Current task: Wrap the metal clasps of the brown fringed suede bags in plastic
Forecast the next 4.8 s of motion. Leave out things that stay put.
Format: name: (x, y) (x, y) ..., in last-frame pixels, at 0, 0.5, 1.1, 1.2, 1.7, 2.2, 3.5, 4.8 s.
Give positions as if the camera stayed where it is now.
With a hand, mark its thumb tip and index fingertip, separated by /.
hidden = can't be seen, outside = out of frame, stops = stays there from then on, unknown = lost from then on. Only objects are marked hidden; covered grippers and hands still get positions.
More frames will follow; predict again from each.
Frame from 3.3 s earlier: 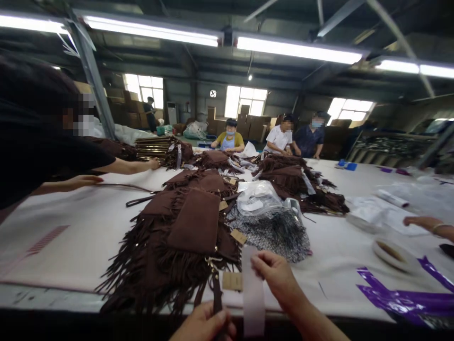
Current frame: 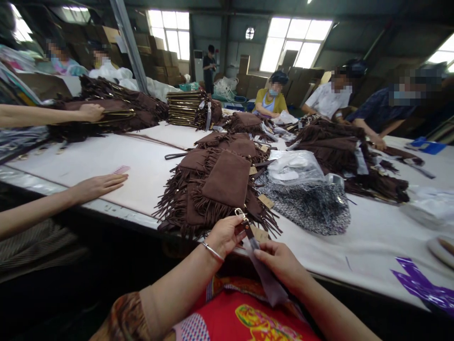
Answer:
long clear plastic sleeve: (267, 275) (261, 258) (262, 257) (261, 258) (253, 258) (243, 256) (232, 263) (217, 266)
left hand: (244, 217)/(243, 217) (244, 217)/(244, 218) (244, 223)/(244, 221) (245, 225)/(245, 223) (236, 223)/(238, 226) (235, 219)/(236, 222) (240, 225)/(240, 232) (234, 238)/(234, 240)
right hand: (254, 249)/(252, 250) (251, 232)/(249, 238) (248, 222)/(249, 230) (247, 223)/(247, 230) (243, 221)/(240, 208) (239, 220)/(235, 216) (243, 231)/(238, 231) (250, 207)/(248, 211)

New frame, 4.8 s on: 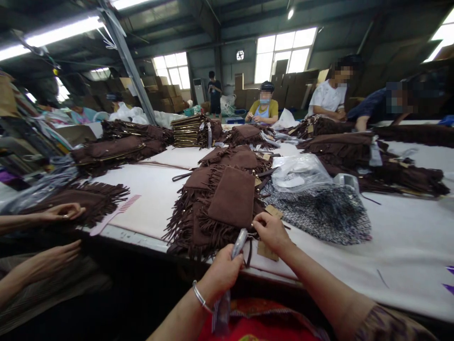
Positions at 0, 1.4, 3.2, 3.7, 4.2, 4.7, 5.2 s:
long clear plastic sleeve: (226, 289) (241, 258) hidden hidden (240, 248) stops
right hand: (254, 221)/(253, 225) (245, 260)/(244, 259) unknown

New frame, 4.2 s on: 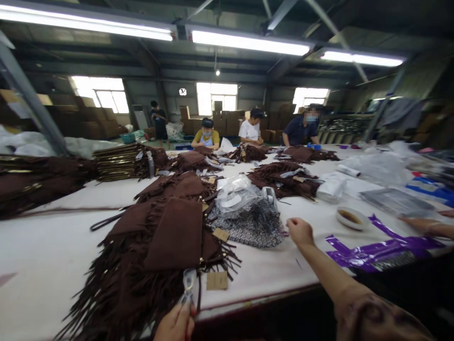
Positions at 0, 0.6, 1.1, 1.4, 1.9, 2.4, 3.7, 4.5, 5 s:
brown fringed suede bag: (177, 234) (172, 243) (172, 242) (171, 242) (172, 242) (170, 243) (176, 244) stops
long clear plastic sleeve: (187, 296) (185, 304) (185, 301) (182, 308) outside outside (172, 308) stops
left hand: (193, 297)/(196, 315) (185, 319)/(192, 334) (181, 328)/(185, 318) (179, 329)/(185, 337) (185, 317)/(187, 334) (182, 318)/(183, 329) (205, 283)/(213, 291) (211, 272)/(212, 276) (211, 274)/(212, 279)
right hand: (289, 220)/(287, 222) (187, 316)/(191, 327) (185, 309)/(195, 321) (184, 319)/(191, 322) (185, 315)/(190, 321) (179, 308)/(186, 314) (210, 275)/(209, 279) (213, 288)/(209, 290) (231, 221)/(229, 222)

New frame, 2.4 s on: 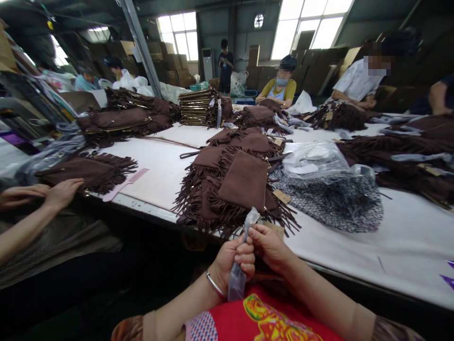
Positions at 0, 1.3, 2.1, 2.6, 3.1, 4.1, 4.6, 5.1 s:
long clear plastic sleeve: (240, 260) (238, 227) stops
short clear plastic sleeve: hidden hidden hidden hidden hidden (279, 233) (282, 248) (283, 253)
left hand: (248, 236)/(249, 243) (270, 224)/(276, 232) (274, 218)/(273, 222) (272, 220)/(271, 224) (271, 221)/(269, 226) (275, 223)/(275, 226) (269, 219)/(274, 220) (270, 218)/(275, 220)
right hand: (249, 230)/(250, 236) (272, 220)/(270, 223) (272, 230)/(267, 230) (304, 184)/(299, 184) (301, 169)/(299, 172) (281, 222)/(279, 227) (285, 238)/(286, 244) (277, 243)/(278, 249)

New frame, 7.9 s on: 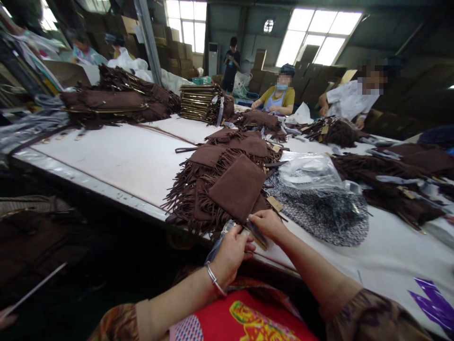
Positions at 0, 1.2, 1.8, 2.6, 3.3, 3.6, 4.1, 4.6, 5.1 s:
short clear plastic sleeve: (256, 234) (233, 241) (228, 242) (225, 246) (227, 247) (229, 236) (229, 241) (228, 249) (227, 252)
left hand: (250, 234)/(249, 228) (223, 226)/(225, 232) (220, 223)/(222, 228) (224, 226)/(227, 232) (222, 230)/(227, 234) (224, 233)/(229, 241) (226, 248)/(234, 241) (225, 237)/(222, 235) (222, 233)/(225, 237)
right hand: (249, 217)/(249, 223) (226, 221)/(227, 230) (222, 220)/(225, 226) (227, 222)/(228, 230) (228, 225)/(230, 234) (228, 228)/(230, 239) (228, 229)/(232, 238) (228, 229)/(231, 239) (226, 230)/(228, 236)

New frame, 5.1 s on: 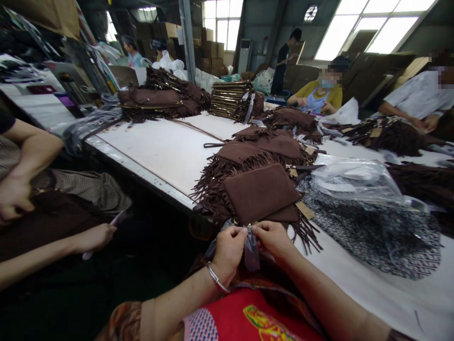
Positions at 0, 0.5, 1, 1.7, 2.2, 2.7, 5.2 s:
short clear plastic sleeve: (251, 248) (253, 249) (256, 249) (260, 252) (250, 250) (251, 249) hidden
left hand: (247, 228)/(249, 234) (247, 234)/(251, 240) (254, 254)/(257, 239) (257, 234)/(256, 243) (254, 238)/(253, 249) (252, 240)/(250, 252) unknown
right hand: (250, 227)/(253, 233) (251, 229)/(251, 237) (251, 228)/(254, 236) (255, 232)/(254, 240) (255, 239)/(255, 248) (258, 244)/(251, 245) (434, 225)/(422, 229)

